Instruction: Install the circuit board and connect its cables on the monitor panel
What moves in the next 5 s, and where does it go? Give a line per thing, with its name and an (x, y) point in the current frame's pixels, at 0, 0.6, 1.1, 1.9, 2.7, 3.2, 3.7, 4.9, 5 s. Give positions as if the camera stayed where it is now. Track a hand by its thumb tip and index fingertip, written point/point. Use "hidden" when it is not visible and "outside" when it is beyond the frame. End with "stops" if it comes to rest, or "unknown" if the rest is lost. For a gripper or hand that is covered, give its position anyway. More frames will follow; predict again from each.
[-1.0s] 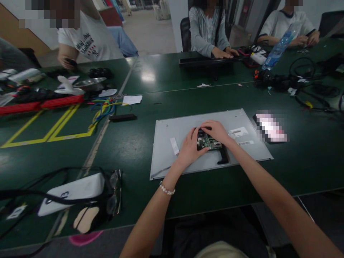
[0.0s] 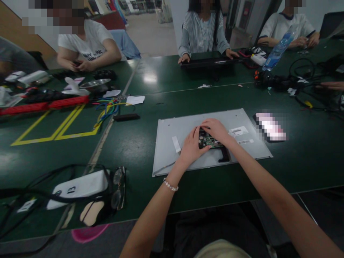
right hand: (203, 127)/(199, 128) (216, 121)/(213, 119) (217, 129)/(215, 122) (228, 127)/(225, 125) (227, 128)/(224, 125) (203, 128)/(202, 129) (202, 127)/(200, 129) (205, 128)/(201, 129) (205, 128)/(201, 129)

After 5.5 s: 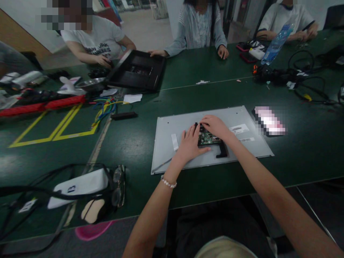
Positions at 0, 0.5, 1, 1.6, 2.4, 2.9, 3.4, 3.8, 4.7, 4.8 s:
short white tape strip: (232, 130) (232, 130) (232, 130) (232, 130) (231, 130) (225, 134) stops
left hand: (211, 149)/(200, 125) (211, 149)/(200, 125) (210, 149)/(200, 125) (208, 147)/(199, 125) (210, 148)/(206, 125) (219, 148)/(222, 135) (214, 145)/(222, 137) stops
right hand: (203, 124)/(199, 125) (204, 124)/(200, 124) (222, 122)/(224, 116) (228, 120)/(227, 113) (233, 131)/(231, 130) (227, 133)/(224, 134) (226, 134)/(223, 135) (226, 135)/(222, 135) (225, 135)/(224, 137) (226, 132)/(224, 134)

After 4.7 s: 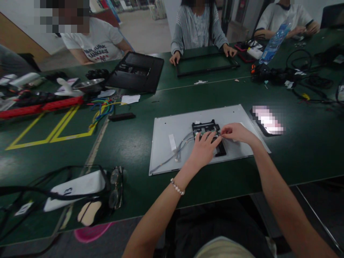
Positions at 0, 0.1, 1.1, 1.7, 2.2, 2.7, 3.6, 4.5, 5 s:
long white tape strip: (173, 143) (173, 143) (173, 143) (173, 142) (175, 141) (184, 145) (183, 142) (184, 144) (185, 145)
left hand: (212, 146)/(221, 138) (212, 146)/(221, 137) (168, 132)/(167, 122) (171, 139)/(173, 133) (168, 133)/(169, 131) (178, 138)/(178, 138) (177, 137)/(179, 133) (183, 143)/(185, 140) (182, 142)/(184, 143)
right hand: (223, 136)/(222, 137) (223, 132)/(222, 134) (216, 127)/(211, 127) (214, 128)/(209, 129) (210, 131)/(205, 130) (202, 141)/(195, 137) (190, 164)/(183, 157) stops

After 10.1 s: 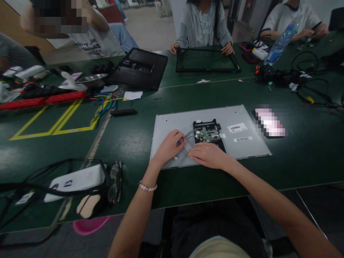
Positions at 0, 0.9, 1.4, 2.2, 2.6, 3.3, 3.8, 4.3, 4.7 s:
long white tape strip: (188, 146) (186, 145) (185, 143) (169, 141) stops
short white tape strip: (223, 135) (223, 135) (223, 135) (224, 134) (225, 133) (233, 129) (239, 129) stops
left hand: (184, 142)/(185, 141) (181, 137)/(182, 128) (178, 138)/(183, 135) (164, 133)/(168, 133) (167, 133)/(167, 126) (180, 134)/(181, 125) (203, 129)/(196, 117) (205, 135)/(197, 121) (205, 135)/(197, 122)
right hand: (192, 158)/(188, 159) (200, 144)/(195, 143) (201, 145)/(194, 143) (227, 135)/(222, 131) (229, 132)/(228, 134) (231, 125)/(227, 123) (221, 125)/(216, 120) (200, 124)/(196, 125) (209, 117)/(206, 117)

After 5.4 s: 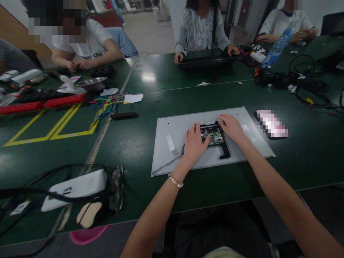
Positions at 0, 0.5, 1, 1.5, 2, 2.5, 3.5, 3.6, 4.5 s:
right hand: (222, 122)/(216, 119) (221, 121)/(217, 120) (221, 122)/(219, 120) (222, 120)/(220, 123) (222, 118)/(218, 118) (206, 123)/(203, 123) (205, 125)/(201, 127) stops

